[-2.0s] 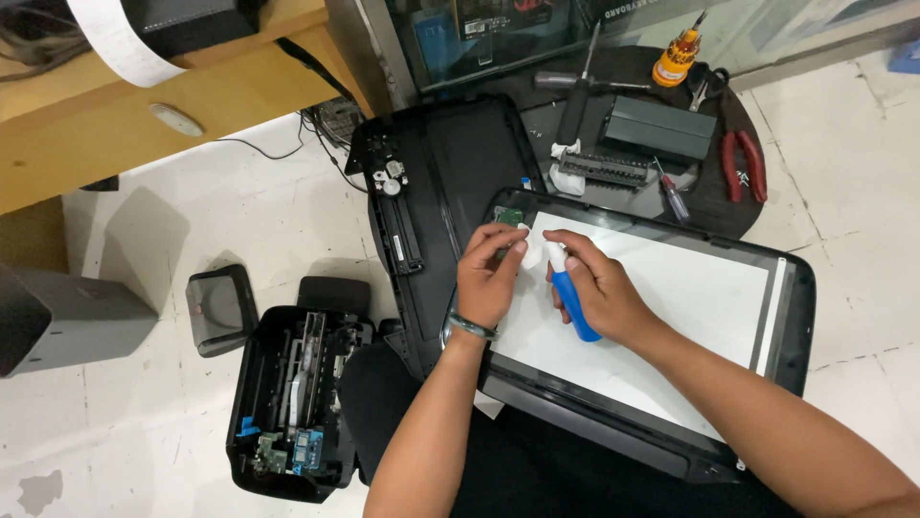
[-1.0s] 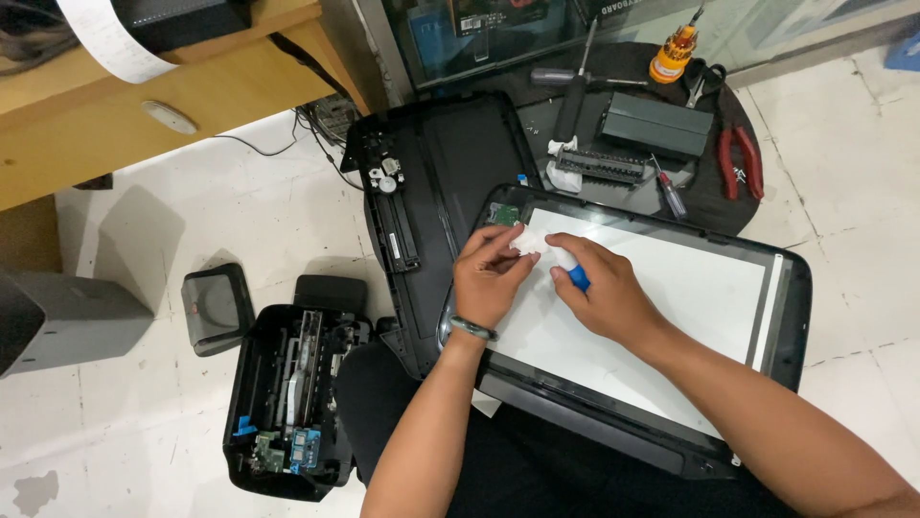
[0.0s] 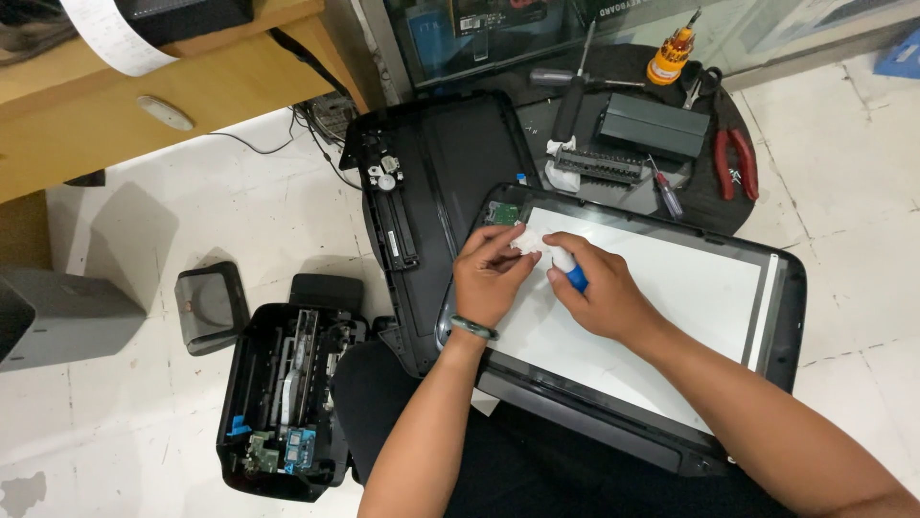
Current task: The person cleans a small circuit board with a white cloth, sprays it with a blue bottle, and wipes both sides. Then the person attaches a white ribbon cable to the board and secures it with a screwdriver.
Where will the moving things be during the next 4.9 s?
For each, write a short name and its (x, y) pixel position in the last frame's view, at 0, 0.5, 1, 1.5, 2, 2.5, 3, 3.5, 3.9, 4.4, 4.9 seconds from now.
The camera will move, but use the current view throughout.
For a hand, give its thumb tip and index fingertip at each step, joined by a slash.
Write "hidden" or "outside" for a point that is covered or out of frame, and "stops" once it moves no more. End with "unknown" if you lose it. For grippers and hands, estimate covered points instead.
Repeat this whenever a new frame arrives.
blue spray bottle: (575, 275) (610, 254) (589, 107) (593, 120) (588, 126) (600, 112) stops
white cleaning cloth: (528, 242) (524, 232) (505, 221) (489, 217) (477, 215) (499, 216) (568, 220) (604, 229) (595, 228) (588, 240) (575, 253)
small green circuit board: (505, 214) (505, 214) (505, 214) (505, 214) (505, 214) (505, 214) (505, 214) (529, 226) (524, 217) (477, 223) (493, 214)
left hand: (534, 253)/(517, 223) (526, 247)/(507, 217) (508, 236)/(494, 210) (494, 230)/(477, 208) (483, 226)/(469, 211) (507, 234)/(486, 222) (487, 228)/(490, 217) (527, 258)/(492, 240) (506, 239)/(488, 223) (463, 226)/(472, 218) (475, 230)/(483, 213)
right hand: (554, 271)/(549, 241) (610, 233)/(617, 182) (592, 87)/(597, 75) (597, 96)/(607, 83) (597, 107)/(598, 99) (521, 219)/(527, 209) (569, 217)/(574, 205) (586, 227)/(588, 232) (596, 235)/(595, 222) (592, 244)/(590, 237) (520, 316)/(507, 320)

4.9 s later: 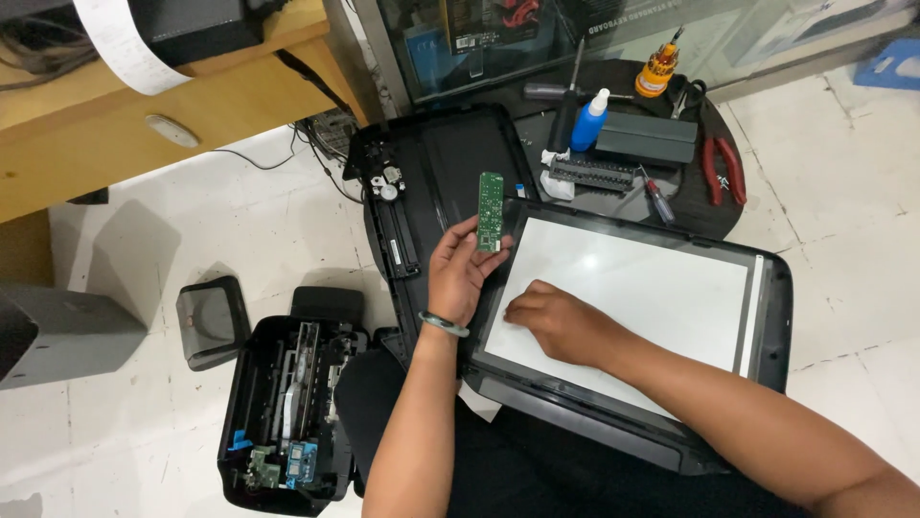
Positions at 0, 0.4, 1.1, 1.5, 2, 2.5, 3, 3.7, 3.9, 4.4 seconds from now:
white cleaning cloth: (570, 257) (559, 269) (586, 228) (567, 232) (563, 235) (550, 243) (551, 247) (556, 239) (567, 220) (564, 228)
small green circuit board: (490, 211) (516, 220) (541, 249) (541, 262) (538, 264) stops
left hand: (473, 236)/(480, 220) (494, 247)/(503, 231) (516, 259)/(531, 254) (524, 261)/(541, 239) (525, 262)/(543, 246) (520, 259)/(539, 245) stops
right hand: (518, 319)/(506, 323) (569, 259)/(559, 253) (577, 238)/(581, 224) (571, 234)/(568, 226) (573, 237)/(563, 235) (571, 245)/(551, 247) (571, 245)/(550, 247) (579, 234)/(557, 239) (590, 225)/(565, 225) (583, 232)/(561, 234)

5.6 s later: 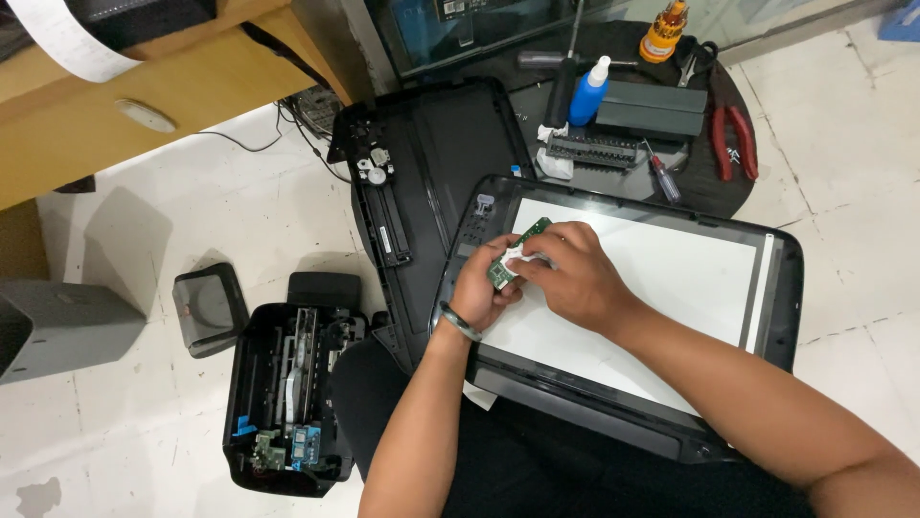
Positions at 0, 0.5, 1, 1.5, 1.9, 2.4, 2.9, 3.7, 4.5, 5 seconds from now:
white cleaning cloth: (512, 259) (536, 245) (539, 243) (532, 244) (520, 255) (510, 267) (499, 269) (504, 264) (509, 278) (626, 182)
small green circuit board: (517, 252) (518, 253) (518, 254) (514, 253) (515, 249) (516, 246) (525, 242) (526, 242) (530, 242) (462, 214)
left hand: (506, 246)/(529, 238) (507, 247)/(529, 240) (505, 248)/(526, 239) (502, 247)/(523, 238) (500, 246)/(522, 238) (496, 243)/(521, 233) (500, 239)/(526, 237) (502, 244)/(526, 238) (507, 239)/(528, 239) (447, 212)/(467, 200)
right hand: (533, 256)/(514, 264) (559, 241)/(536, 252) (557, 238)/(534, 247) (551, 244)/(531, 247) (544, 258)/(519, 260) (536, 268)/(506, 274) (523, 269)/(501, 278) (527, 263)/(506, 276) (531, 274)/(508, 288) (631, 178)/(630, 160)

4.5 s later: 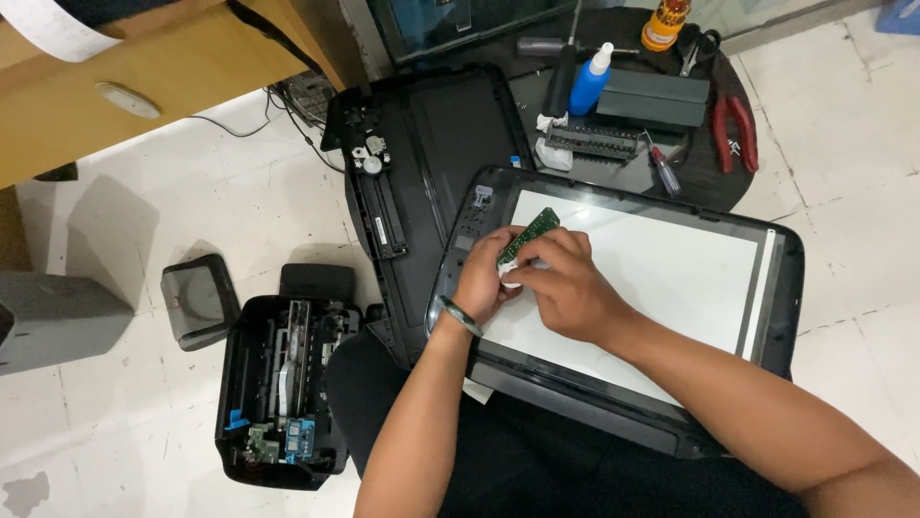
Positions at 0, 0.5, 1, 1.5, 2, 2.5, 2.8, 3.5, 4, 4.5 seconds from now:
white cleaning cloth: (509, 273) (628, 176) (617, 168) (606, 161) stops
small green circuit board: (529, 236) (461, 207) (449, 200) (417, 197) (435, 199) (448, 203) (454, 198) (503, 212) (498, 213) (505, 215)
white ribbon cable with blue tips: (515, 161) (515, 161) (515, 161) (515, 161) (515, 161) (518, 174) (523, 157) (535, 234) (540, 236) (535, 244)
black scanner unit with glass panel: (618, 311) (618, 311) (618, 311) (622, 307) (624, 333) (620, 307) stops
left hand: (506, 233)/(527, 233) (446, 206)/(466, 192) (432, 209)/(440, 192) (400, 207)/(414, 191) (418, 204)/(434, 193) (431, 207)/(443, 197) (436, 204)/(451, 192) (488, 224)/(499, 202) (490, 222)/(497, 202) (501, 225)/(505, 202)
right hand: (531, 269)/(508, 283) (634, 171)/(632, 153) (602, 175)/(590, 161) (562, 182)/(572, 188) (538, 216)/(540, 217) (518, 152)/(516, 143) (541, 107)/(535, 101) (544, 238)/(531, 244) (547, 243)/(539, 241) (540, 245)/(534, 248)

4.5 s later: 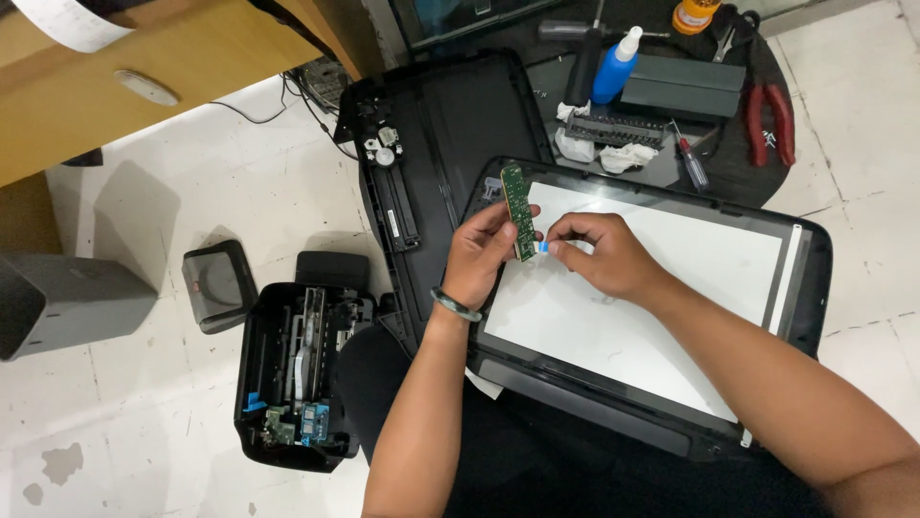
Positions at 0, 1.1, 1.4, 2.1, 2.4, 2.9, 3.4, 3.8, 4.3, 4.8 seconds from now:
small green circuit board: (519, 213) (527, 216) (528, 216) (528, 215) (519, 209) (505, 200) (507, 201) (502, 203) (492, 212) (490, 239)
white ribbon cable with blue tips: (548, 248) (568, 243) (567, 244) (565, 244) (539, 236) (542, 240) (541, 236) (552, 219) (541, 189) (559, 226)
left hand: (514, 223)/(519, 199) (535, 231)/(521, 207) (538, 234)/(523, 212) (537, 231)/(522, 211) (526, 225)/(512, 204) (505, 216)/(502, 198) (506, 215)/(503, 196) (505, 216)/(496, 186) (500, 219)/(490, 198) (505, 241)/(476, 228)
right hand: (554, 243)/(548, 246) (550, 249)/(549, 246) (549, 248)/(550, 245) (549, 246)/(548, 245) (553, 231)/(540, 240) (555, 243)/(542, 210) (554, 236)/(544, 216) (558, 220)/(550, 202) (555, 239)/(551, 228) (540, 286)/(526, 230)

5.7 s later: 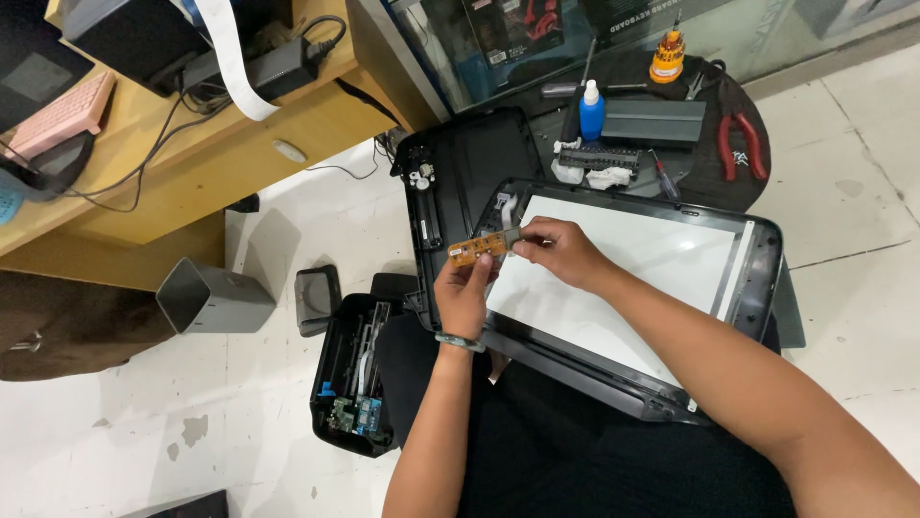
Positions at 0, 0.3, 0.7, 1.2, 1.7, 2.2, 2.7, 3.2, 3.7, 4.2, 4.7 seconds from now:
small green circuit board: (484, 246) (481, 247) (487, 241) (505, 206) (521, 196) (518, 245) (523, 250) (551, 311) (539, 317) (512, 319) (527, 348)
white ribbon cable with blue tips: (507, 213) (510, 267) (512, 268) (531, 193) (574, 164) (532, 181) (526, 182) (520, 267) (509, 282) (486, 283) (548, 378)
black scanner unit with glass panel: (615, 296) (615, 296) (615, 296) (615, 296) (617, 295) (623, 314) (695, 366) (727, 386) (707, 391) stops
left hand: (487, 255)/(483, 253) (485, 254)/(482, 252) (491, 248)/(487, 247) (461, 245)/(455, 229) (484, 247)/(469, 240) (456, 255)/(470, 268) (501, 354)/(516, 371) (524, 371)/(536, 390) (527, 331)/(522, 316) (503, 334)/(500, 322) (506, 340)/(519, 350)
right hand: (515, 246)/(512, 239) (511, 247)/(506, 247) (519, 236)/(511, 245) (537, 212)/(533, 198) (544, 213)/(537, 192) (555, 255)/(541, 236) (552, 240)/(540, 236) (564, 292)/(554, 260) (551, 299)/(547, 280) (547, 305)/(528, 273) (540, 328)/(522, 314)

